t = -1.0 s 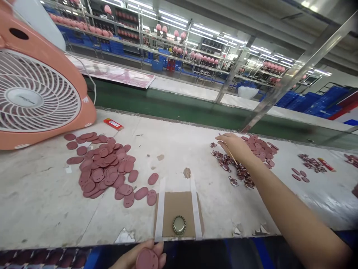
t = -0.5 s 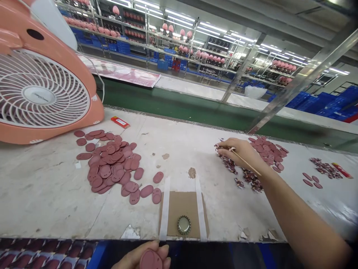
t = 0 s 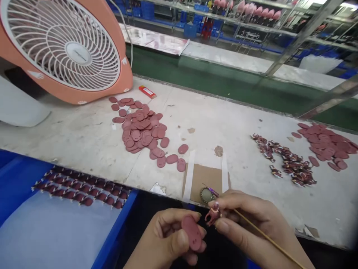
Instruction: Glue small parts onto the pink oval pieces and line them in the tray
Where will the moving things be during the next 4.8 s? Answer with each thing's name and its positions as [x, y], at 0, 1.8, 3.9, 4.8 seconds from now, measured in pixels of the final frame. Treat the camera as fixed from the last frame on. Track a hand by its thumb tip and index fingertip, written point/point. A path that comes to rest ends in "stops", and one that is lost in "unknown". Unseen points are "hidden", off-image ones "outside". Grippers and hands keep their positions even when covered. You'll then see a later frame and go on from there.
thin glue applicator stick with purple tip: [255, 226] [236, 246] [219, 241] [249, 241]
pink oval piece: [191, 232] [191, 228] [183, 227] [183, 239]
small brown and white figurine: [213, 214] [197, 229] [190, 237] [188, 228]
left hand: [196, 233]/[198, 218] [193, 221]/[198, 231] [183, 221]/[192, 229] [178, 223]/[193, 228]
right hand: [214, 218]/[212, 211] [201, 233]/[195, 240] [195, 239]/[191, 242] [217, 234]/[208, 215]

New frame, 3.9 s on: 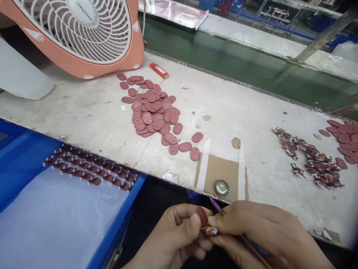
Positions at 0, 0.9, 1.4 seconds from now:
thin glue applicator stick with purple tip: [246, 241] [290, 248] [279, 256]
pink oval piece: [202, 220] [202, 232] [207, 234]
small brown and white figurine: [210, 231] [207, 221] [215, 228]
left hand: [204, 214]/[210, 221] [198, 215]/[211, 220] [204, 220]/[213, 228]
right hand: [215, 234]/[212, 237] [244, 233]/[235, 212] [229, 233]/[218, 226]

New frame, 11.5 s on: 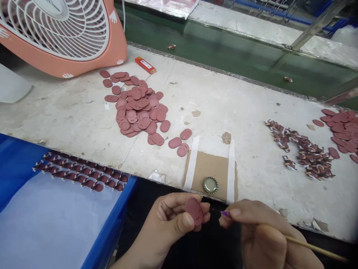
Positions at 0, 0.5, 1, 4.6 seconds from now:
thin glue applicator stick with purple tip: [285, 238] [284, 232] [283, 227] [285, 214]
pink oval piece: [194, 211] [195, 215] [192, 210] [180, 223]
left hand: [196, 215]/[199, 201] [200, 219]/[200, 203] [195, 213]/[197, 199] [180, 227]/[189, 206]

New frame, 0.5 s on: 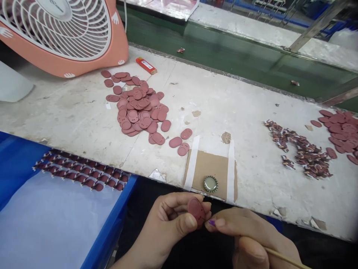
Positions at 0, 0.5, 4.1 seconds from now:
thin glue applicator stick with purple tip: [283, 227] [281, 223] [283, 208]
pink oval piece: [196, 212] [193, 208] [182, 218]
left hand: [201, 215]/[200, 200] [196, 210]/[198, 197] [182, 222]/[190, 203]

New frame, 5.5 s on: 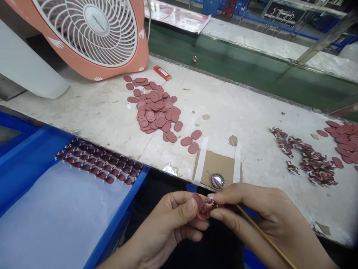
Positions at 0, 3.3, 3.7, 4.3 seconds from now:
thin glue applicator stick with purple tip: [253, 223] hidden hidden [233, 217]
pink oval piece: [200, 207] [194, 206] [188, 211] [195, 213]
small brown and white figurine: [209, 205] hidden hidden [198, 207]
left hand: [201, 199]/[206, 211] [186, 221]/[195, 194] [183, 204]/[198, 196] [194, 201]/[204, 205]

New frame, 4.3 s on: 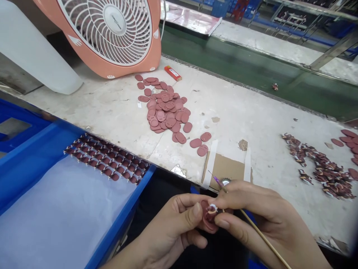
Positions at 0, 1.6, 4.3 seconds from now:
thin glue applicator stick with purple tip: [253, 225] [257, 223] [276, 223]
pink oval piece: [207, 217] [204, 200] hidden
small brown and white figurine: [211, 211] [209, 197] hidden
pink oval piece: [202, 150] [202, 150] [196, 168]
left hand: [207, 205]/[216, 210] [201, 198]/[205, 201] [190, 183]/[196, 175]
right hand: [216, 213]/[210, 213] [209, 201]/[207, 203] [251, 204]/[250, 199]

